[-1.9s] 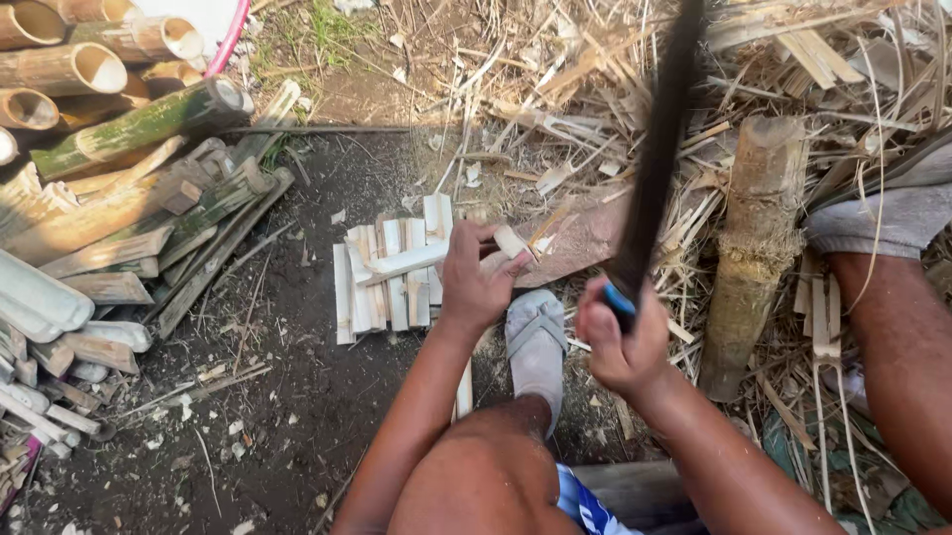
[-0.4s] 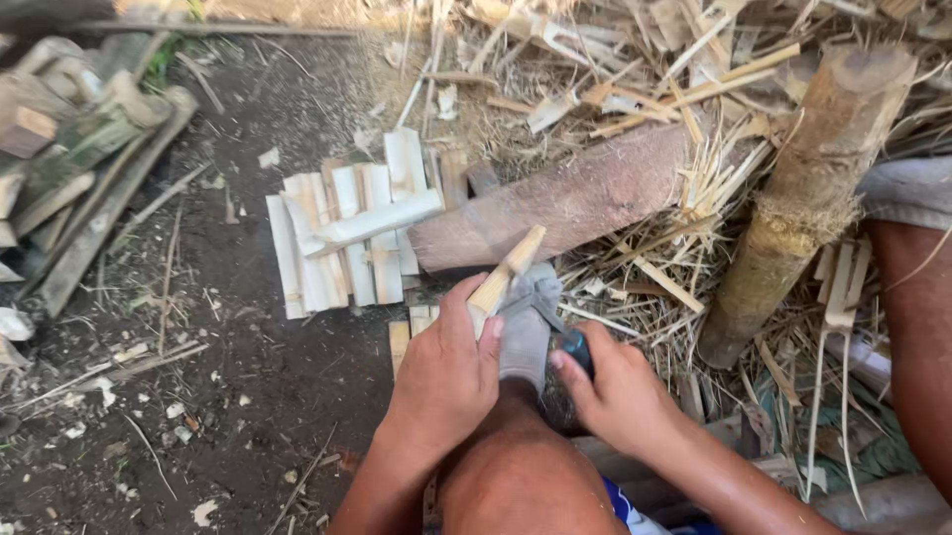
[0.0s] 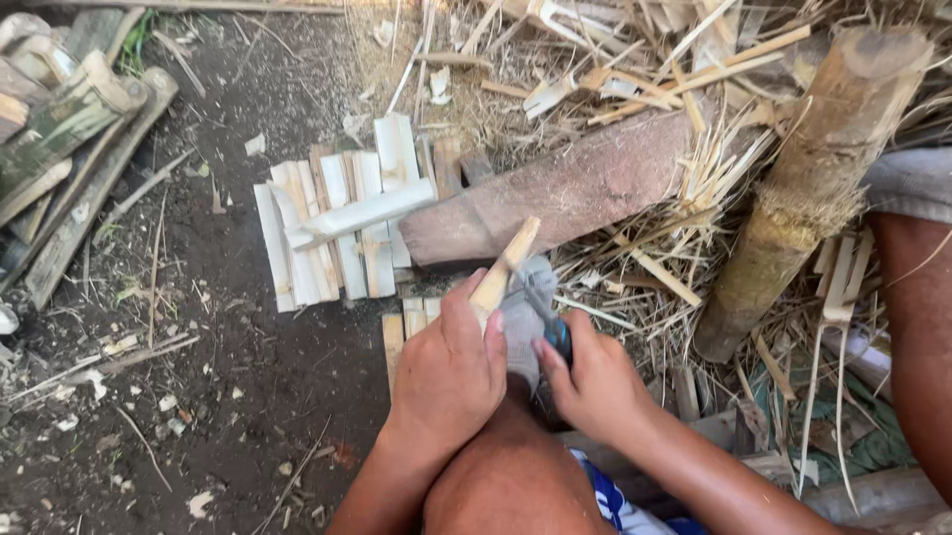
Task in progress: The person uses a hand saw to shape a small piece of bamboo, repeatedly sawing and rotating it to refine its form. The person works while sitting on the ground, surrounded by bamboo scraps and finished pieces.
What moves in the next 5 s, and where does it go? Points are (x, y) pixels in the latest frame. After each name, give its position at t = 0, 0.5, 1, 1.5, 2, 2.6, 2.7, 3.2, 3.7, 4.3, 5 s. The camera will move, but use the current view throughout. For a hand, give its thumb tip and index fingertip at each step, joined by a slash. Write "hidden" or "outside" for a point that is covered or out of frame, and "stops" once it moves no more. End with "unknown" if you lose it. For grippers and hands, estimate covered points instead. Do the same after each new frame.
machete with blue and black handle: (535, 297) (487, 266) (538, 210) (516, 269) (519, 247) (577, 300) (581, 302) (536, 219) (482, 261) (505, 231) (527, 249)
tapered bamboo piece with green back: (501, 272) (503, 262) (508, 271) (524, 277) (525, 293) (521, 299) (519, 297) (471, 262) (498, 271) (512, 280) (512, 257)
left hand: (498, 324)/(475, 280) (491, 310)/(462, 283) (500, 313)/(469, 284) (516, 336)/(496, 290) (503, 349)/(498, 305) (504, 349)/(492, 303) (499, 353)/(489, 309) (449, 288)/(412, 238) (519, 338)/(468, 283) (528, 323)/(482, 270) (535, 311)/(490, 264)
right hand: (542, 351)/(560, 336) (536, 338)/(550, 320) (556, 301)/(581, 302) (554, 343)/(564, 324) (579, 367)/(591, 359) (575, 323)/(593, 322) (580, 332)/(598, 319) (584, 317)/(598, 280) (553, 366)/(563, 342) (558, 327)/(574, 304) (562, 322)/(572, 306)

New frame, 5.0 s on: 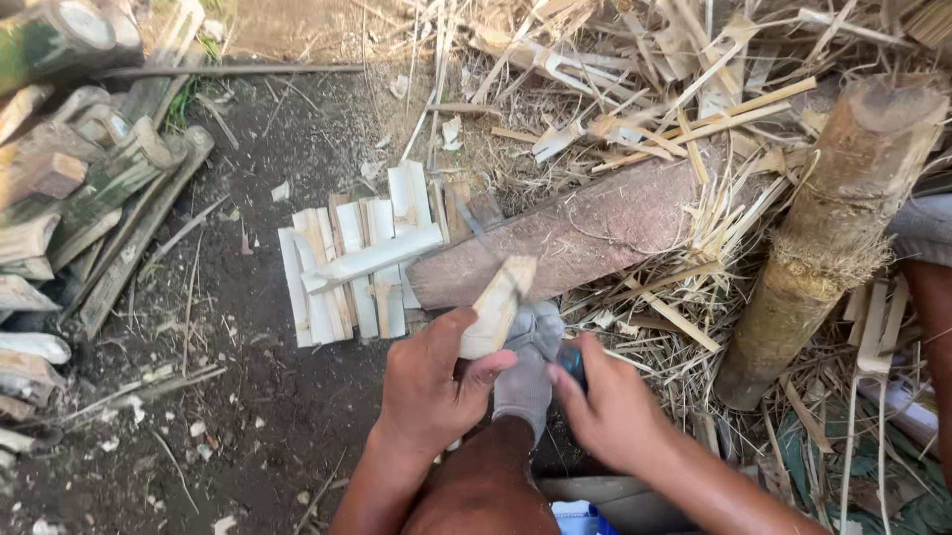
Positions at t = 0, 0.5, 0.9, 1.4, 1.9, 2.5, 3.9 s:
machete with blue and black handle: (521, 294) (505, 256) (521, 291) (491, 257) (524, 314) (536, 263) (528, 278)
tapered bamboo piece with green back: (495, 308) (496, 306) (492, 310) (487, 304) (493, 308) (479, 324) (462, 312)
left hand: (515, 359)/(475, 313) (513, 347)/(475, 317) (510, 349)/(472, 313) (512, 356)/(469, 329) (514, 370)/(469, 338) (465, 370)/(450, 333) (474, 356)/(437, 306)
right hand: (553, 366)/(565, 350) (550, 359)/(575, 352) (555, 361)/(572, 345) (537, 378)/(556, 368) (546, 370)/(559, 357) (562, 342)/(578, 348) (563, 369)/(580, 335)

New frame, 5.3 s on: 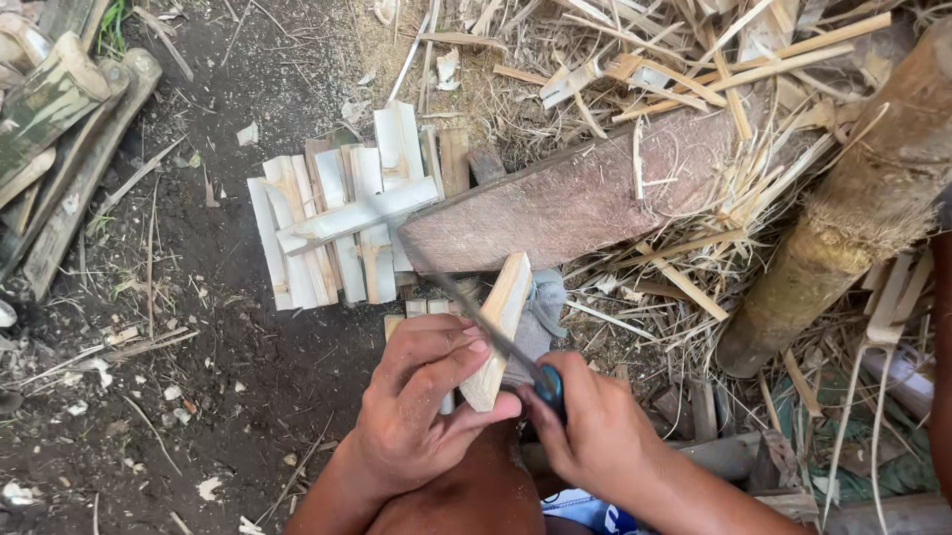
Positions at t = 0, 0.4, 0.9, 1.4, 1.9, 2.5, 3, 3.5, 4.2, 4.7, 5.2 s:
machete with blue and black handle: (483, 324) (471, 256) (516, 246) (521, 232) (494, 260) (491, 245) (518, 256) (522, 220) (503, 271) (523, 235) (538, 239)
tapered bamboo piece with green back: (497, 330) (497, 342) (504, 343) (485, 340) (475, 284) (494, 277) (513, 291) (517, 302) (509, 307) (514, 311) (485, 277)
left hand: (517, 408)/(481, 354) (518, 419)/(485, 360) (524, 432)/(493, 377) (494, 400)/(461, 358) (456, 313)/(442, 274) (486, 313)/(461, 274) (514, 348)/(491, 298) (519, 359)/(502, 302) (518, 366)/(504, 311) (514, 362)/(498, 315) (500, 329)/(462, 270)
right hand: (533, 395)/(543, 365) (538, 376)/(555, 347) (535, 344)/(556, 331) (545, 336)/(559, 323) (542, 377)/(554, 330) (528, 357)/(543, 330) (539, 351)/(555, 332) (550, 333)/(573, 322) (549, 347)/(560, 324) (551, 331)/(573, 324) (575, 339)/(583, 295)

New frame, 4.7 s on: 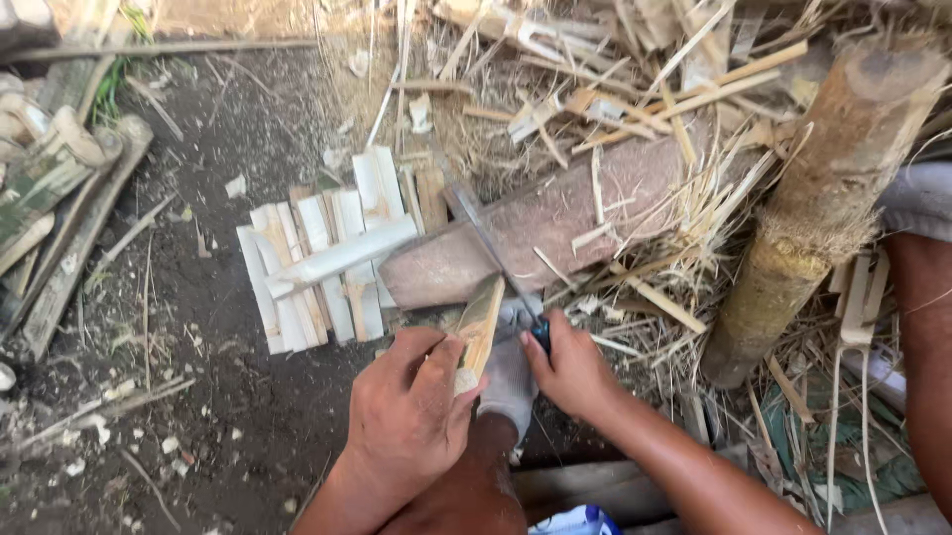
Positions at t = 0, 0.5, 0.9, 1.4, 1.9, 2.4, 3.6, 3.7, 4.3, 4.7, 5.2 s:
machete with blue and black handle: (494, 256) (506, 259) (423, 249) (467, 244) (427, 245) (469, 251) (466, 275) (469, 294) (485, 311) (632, 242) (531, 268)
tapered bamboo piece with green back: (476, 331) (441, 298) (454, 308) (454, 305) (457, 306) (460, 311) (431, 353) (399, 364) (313, 336) (367, 371) (366, 416)
left hand: (481, 380)/(460, 336) (459, 350)/(418, 297) (496, 355)/(427, 301) (498, 346)/(431, 300) (504, 346)/(435, 344) (507, 333)/(431, 345) (444, 307)/(411, 348) (413, 314)/(388, 350) (372, 332)/(359, 327) (389, 384)/(386, 379) (347, 325)/(325, 315)
right hand: (528, 346)/(550, 338) (550, 352)/(554, 309) (524, 385)/(532, 343) (523, 351)/(536, 335) (519, 387)/(528, 354) (526, 364)/(539, 352) (515, 352)/(533, 346) (518, 354)/(533, 345) (527, 397)/(539, 388) (624, 328)/(636, 332) (558, 372)/(573, 375)

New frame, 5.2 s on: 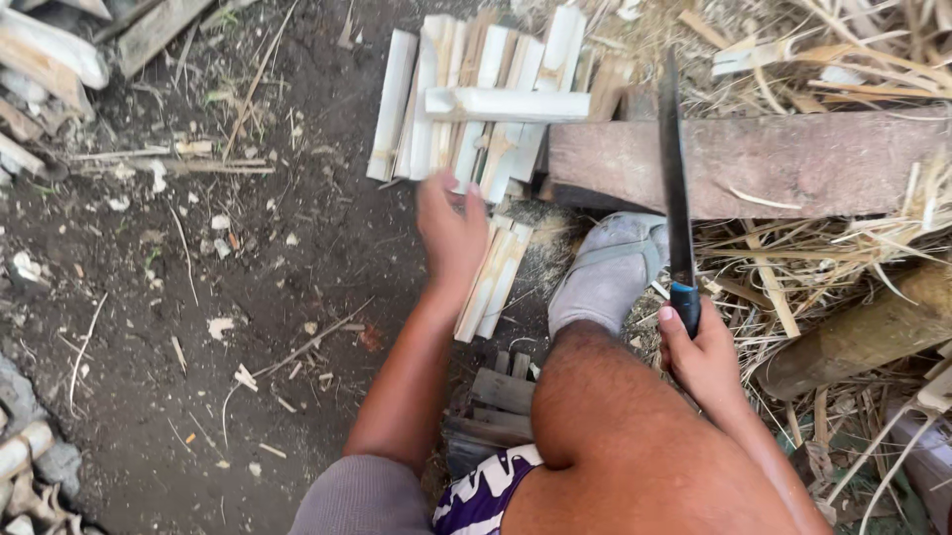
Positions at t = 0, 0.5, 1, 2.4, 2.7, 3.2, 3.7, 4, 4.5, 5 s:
machete with blue and black handle: (677, 201) (677, 202) (800, 145) (776, 136) (767, 129) (821, 78) (687, 119) (691, 87) (661, 147) (688, 166)
pale split bamboo piece: (507, 106) (528, 102) (651, 176) (753, 243) (747, 262) (769, 276) (744, 209) (763, 198) (763, 205) (689, 157)
left hand: (471, 188)/(451, 171) (496, 119)/(516, 84) (691, 202)/(701, 156) (730, 250)/(792, 213) (741, 255)/(790, 209) (740, 266)/(792, 231) (718, 224)/(732, 188) (736, 209)/(749, 174) (724, 213)/(746, 177) (648, 139)/(636, 108)
right hand: (661, 308)/(669, 317) (675, 305)/(680, 303) (743, 335)/(767, 307) (765, 365)/(801, 325) (750, 351)/(790, 310) (778, 343)/(812, 294) (688, 269)/(703, 262) (693, 277)/(708, 264) (656, 261)/(670, 255) (663, 271)/(660, 267)

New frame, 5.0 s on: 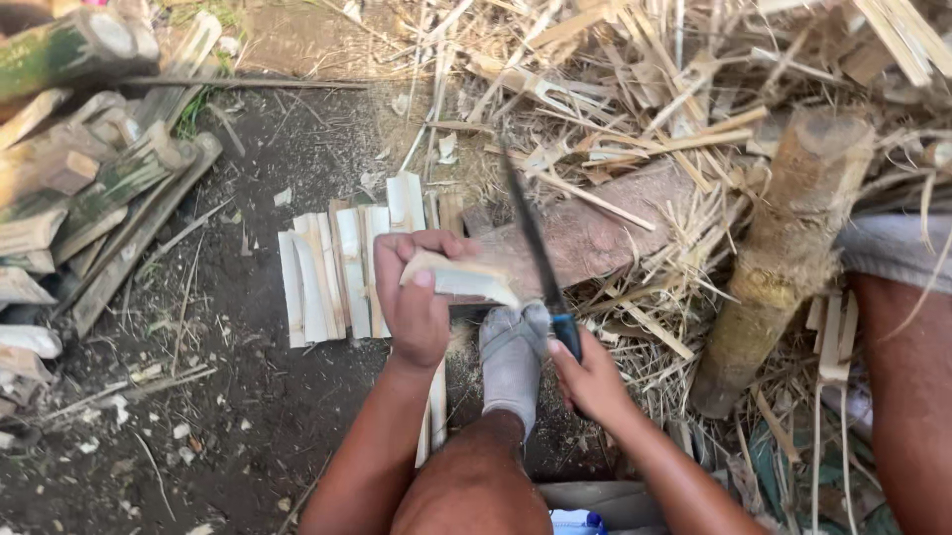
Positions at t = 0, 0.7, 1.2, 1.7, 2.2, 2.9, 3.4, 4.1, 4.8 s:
machete with blue and black handle: (537, 253) (487, 207) (484, 215) (475, 217) (476, 219) (470, 234) (446, 230) (468, 226) (539, 268)
pale split bamboo piece: (461, 279) (486, 297) (489, 300) (492, 304) (501, 311) (495, 294) (495, 281) (502, 274) (465, 272)
left hand: (427, 276)/(418, 255) (519, 313)/(494, 283) (518, 318)/(499, 287) (513, 318)/(498, 291) (501, 322)/(497, 289) (460, 295)/(444, 256) (497, 330)/(485, 309) (501, 313)/(489, 294) (450, 285)/(421, 251)
right hand: (550, 344)/(552, 339) (540, 376)/(551, 332) (540, 381)/(554, 336) (551, 391)/(566, 342) (560, 393)/(575, 348) (534, 336)/(553, 308) (535, 366)/(544, 338) (547, 352)/(558, 337) (570, 357)/(581, 332)

